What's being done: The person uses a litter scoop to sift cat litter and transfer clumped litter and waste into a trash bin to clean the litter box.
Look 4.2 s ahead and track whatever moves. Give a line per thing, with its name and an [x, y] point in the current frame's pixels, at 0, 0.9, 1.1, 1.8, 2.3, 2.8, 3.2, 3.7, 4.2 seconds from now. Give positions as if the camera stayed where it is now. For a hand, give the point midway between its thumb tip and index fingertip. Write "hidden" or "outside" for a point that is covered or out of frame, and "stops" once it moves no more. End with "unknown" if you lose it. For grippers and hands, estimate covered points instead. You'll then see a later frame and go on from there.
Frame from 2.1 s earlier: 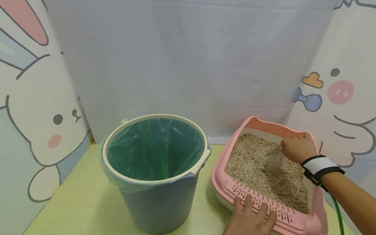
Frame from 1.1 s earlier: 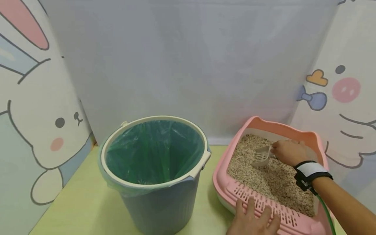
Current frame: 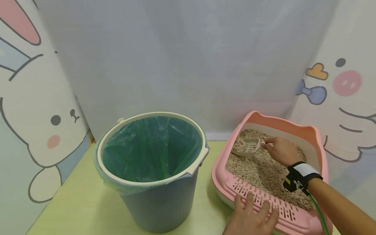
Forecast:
white slotted litter scoop: [252, 147] [266, 143] [266, 144] [266, 144] [265, 145] [266, 146] [266, 147] [266, 146] [251, 125]
right hand: [264, 143] [284, 144] [287, 147] [286, 149] [289, 149] [288, 151] [289, 151] [290, 146] [276, 126]

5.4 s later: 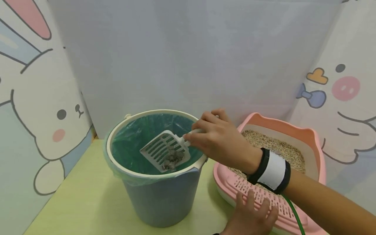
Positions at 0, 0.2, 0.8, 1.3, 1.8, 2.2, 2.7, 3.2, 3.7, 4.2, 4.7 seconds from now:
white slotted litter scoop: [169, 149] [168, 149] [207, 107] [274, 115] [292, 165] [299, 175] [289, 178] [281, 173] [269, 169] [256, 162] [247, 155]
right hand: [192, 140] [190, 140] [238, 108] [298, 115] [310, 158] [316, 166] [306, 170] [294, 166] [282, 162] [271, 156] [261, 151]

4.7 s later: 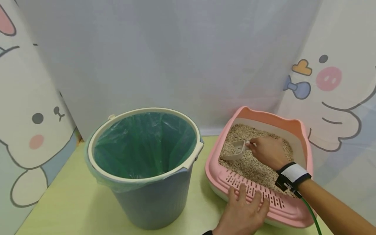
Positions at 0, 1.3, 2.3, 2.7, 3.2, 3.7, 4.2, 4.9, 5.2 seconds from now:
white slotted litter scoop: [237, 149] [249, 148] [256, 134] [255, 136] [257, 136] [259, 134] [259, 135] [260, 128] [260, 122]
right hand: [251, 144] [266, 158] [272, 147] [278, 147] [277, 144] [279, 141] [281, 142] [283, 133] [281, 128]

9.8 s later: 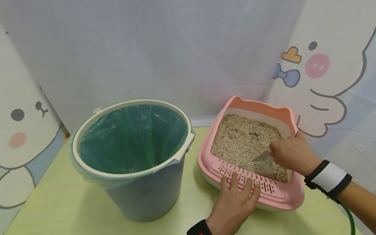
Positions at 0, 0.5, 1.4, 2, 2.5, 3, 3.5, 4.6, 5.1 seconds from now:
white slotted litter scoop: [264, 163] [256, 161] [237, 151] [230, 146] [229, 142] [243, 141] [251, 141] [254, 134] [256, 130]
right hand: [279, 153] [268, 153] [251, 145] [242, 142] [244, 139] [262, 141] [272, 145] [274, 137] [276, 134]

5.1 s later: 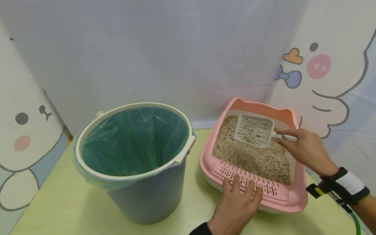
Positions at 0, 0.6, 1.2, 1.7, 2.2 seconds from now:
white slotted litter scoop: [258, 132] [255, 132] [256, 130] [254, 125] hidden
right hand: [278, 135] [277, 136] [278, 136] [276, 127] unknown

